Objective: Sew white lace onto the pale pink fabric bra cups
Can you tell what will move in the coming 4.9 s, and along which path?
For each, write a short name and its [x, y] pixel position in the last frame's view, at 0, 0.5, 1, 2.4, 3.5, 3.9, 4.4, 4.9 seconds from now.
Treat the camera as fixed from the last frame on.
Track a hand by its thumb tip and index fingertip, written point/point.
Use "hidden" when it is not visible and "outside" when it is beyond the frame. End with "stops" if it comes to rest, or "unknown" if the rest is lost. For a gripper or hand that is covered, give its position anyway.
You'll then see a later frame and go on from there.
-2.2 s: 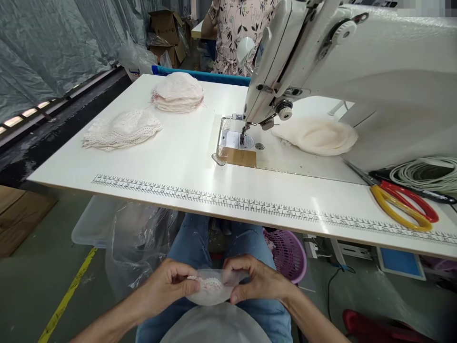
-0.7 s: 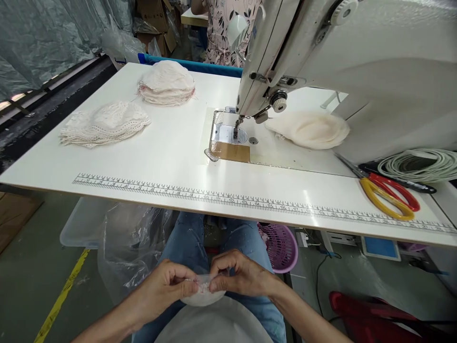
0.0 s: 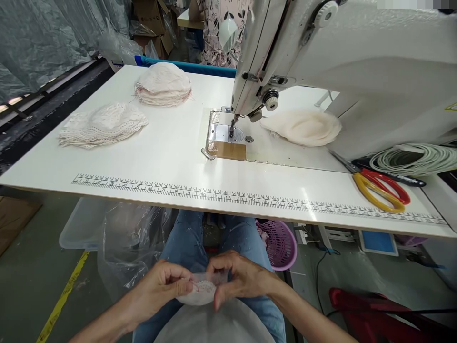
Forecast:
pale pink bra cup with white lace: [201, 289] [197, 285] [195, 280] [143, 164] stops
pale pink bra cup with white lace: hidden hidden hidden [228, 280] [231, 277] [239, 273] [231, 261] [234, 269]
left hand: [200, 278]/[193, 302] [193, 274]/[191, 288] [193, 281]/[188, 286] unknown
right hand: [212, 310]/[211, 291] [211, 317]/[207, 270] [204, 304]/[209, 268] [246, 292]/[245, 279] [252, 288]/[245, 295] [262, 282]/[261, 286] [250, 267]/[249, 273] [255, 284]/[248, 288]

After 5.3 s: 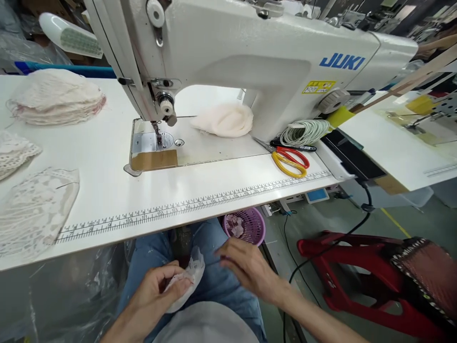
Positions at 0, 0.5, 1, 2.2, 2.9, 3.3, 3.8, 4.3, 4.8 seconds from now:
pale pink bra cup with white lace: [186, 280] [178, 295] [177, 301] [186, 298] [183, 292] [183, 290] [187, 301] [209, 281] [202, 278]
left hand: [194, 275]/[193, 287] [190, 281]/[191, 290] [190, 285]/[191, 295] [198, 283]/[194, 290] [193, 273]/[188, 293] [191, 273]/[186, 294] [196, 295]/[193, 317] [208, 304]/[206, 276] [194, 272]/[196, 258]
right hand: [225, 259]/[218, 256] [202, 277]/[200, 288] [198, 283]/[194, 292] [200, 272]/[198, 268] [204, 272]/[205, 279] [202, 272]/[203, 279] [215, 288]/[211, 299] [222, 261]/[219, 270] [228, 247]/[226, 255]

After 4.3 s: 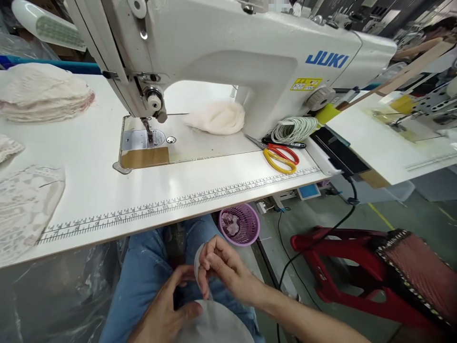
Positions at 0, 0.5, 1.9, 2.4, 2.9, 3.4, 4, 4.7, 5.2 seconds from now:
pale pink bra cup with white lace: [200, 274] [193, 272] [175, 306] [178, 289] [179, 314] [164, 319] [161, 303] [168, 296] [165, 298]
left hand: [200, 298]/[198, 271] [186, 267]/[189, 253] [177, 304]/[177, 314] [184, 294]/[183, 278] [169, 309]/[174, 302] [168, 302]/[170, 312] [157, 291]/[161, 307] [168, 307]/[169, 306] [182, 295]/[178, 298]
right hand: [212, 254]/[210, 263] [217, 240]/[216, 248] [194, 280]/[199, 287] [185, 273]/[204, 283] [185, 280]/[214, 285] [234, 241]/[243, 259] [179, 297]/[189, 290] [177, 295]/[185, 290] [184, 288]/[181, 290]

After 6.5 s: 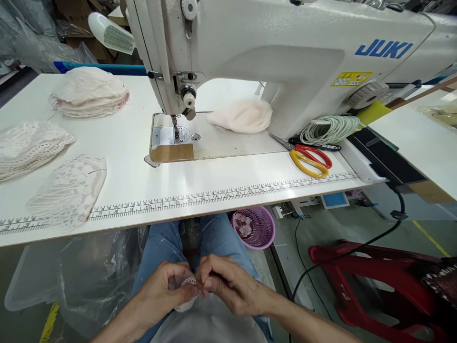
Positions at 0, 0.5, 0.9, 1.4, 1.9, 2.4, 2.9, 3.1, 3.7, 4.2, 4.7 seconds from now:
pale pink bra cup with white lace: [187, 291] [188, 283] [193, 286] [196, 255] [185, 295] [181, 295] [178, 296] [178, 295] [182, 285] [208, 310] [180, 246]
left hand: [205, 285]/[200, 297] [203, 281]/[200, 286] [201, 286]/[199, 280] [203, 286]/[208, 257] [188, 278]/[186, 285] [179, 271]/[169, 296] [184, 281]/[175, 296] [178, 271]/[174, 292] [189, 288]/[174, 298] [220, 294]/[207, 296] [190, 224]/[177, 232]
right hand: [206, 282]/[208, 292] [207, 282]/[205, 283] [218, 262]/[214, 266] [196, 289]/[198, 277] [193, 286]/[192, 289] [193, 290]/[195, 290] [193, 289]/[193, 288] [193, 287]/[192, 287] [192, 293]/[194, 288] [223, 276]/[208, 260] [210, 229]/[196, 237]

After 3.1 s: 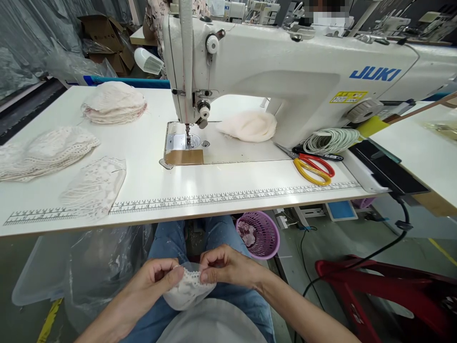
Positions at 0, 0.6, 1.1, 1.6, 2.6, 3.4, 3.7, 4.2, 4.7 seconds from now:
pale pink bra cup with white lace: [188, 288] [192, 279] [223, 288] [198, 235] [183, 149] [184, 143] [181, 137] [183, 140] [172, 146]
left hand: [188, 265]/[183, 286] [199, 280]/[183, 291] [234, 274]/[221, 278] [207, 216]/[194, 224] [193, 145]/[194, 139] [181, 139]/[192, 141] [183, 150]/[192, 154] [176, 145]/[188, 149] [186, 126]/[180, 132]
right hand: [202, 280]/[200, 283] [202, 285]/[202, 284] [234, 262]/[222, 247] [223, 221]/[211, 228] [196, 148]/[192, 150] [197, 147]/[194, 147] [198, 153]/[194, 151] stops

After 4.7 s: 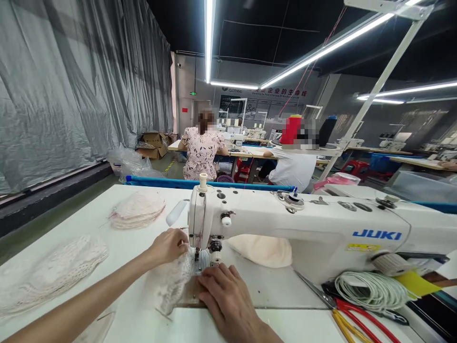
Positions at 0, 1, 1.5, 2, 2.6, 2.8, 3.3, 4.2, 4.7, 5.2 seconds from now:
pale pink bra cup with white lace: [82, 326] [82, 326] outside outside hidden hidden outside hidden hidden hidden

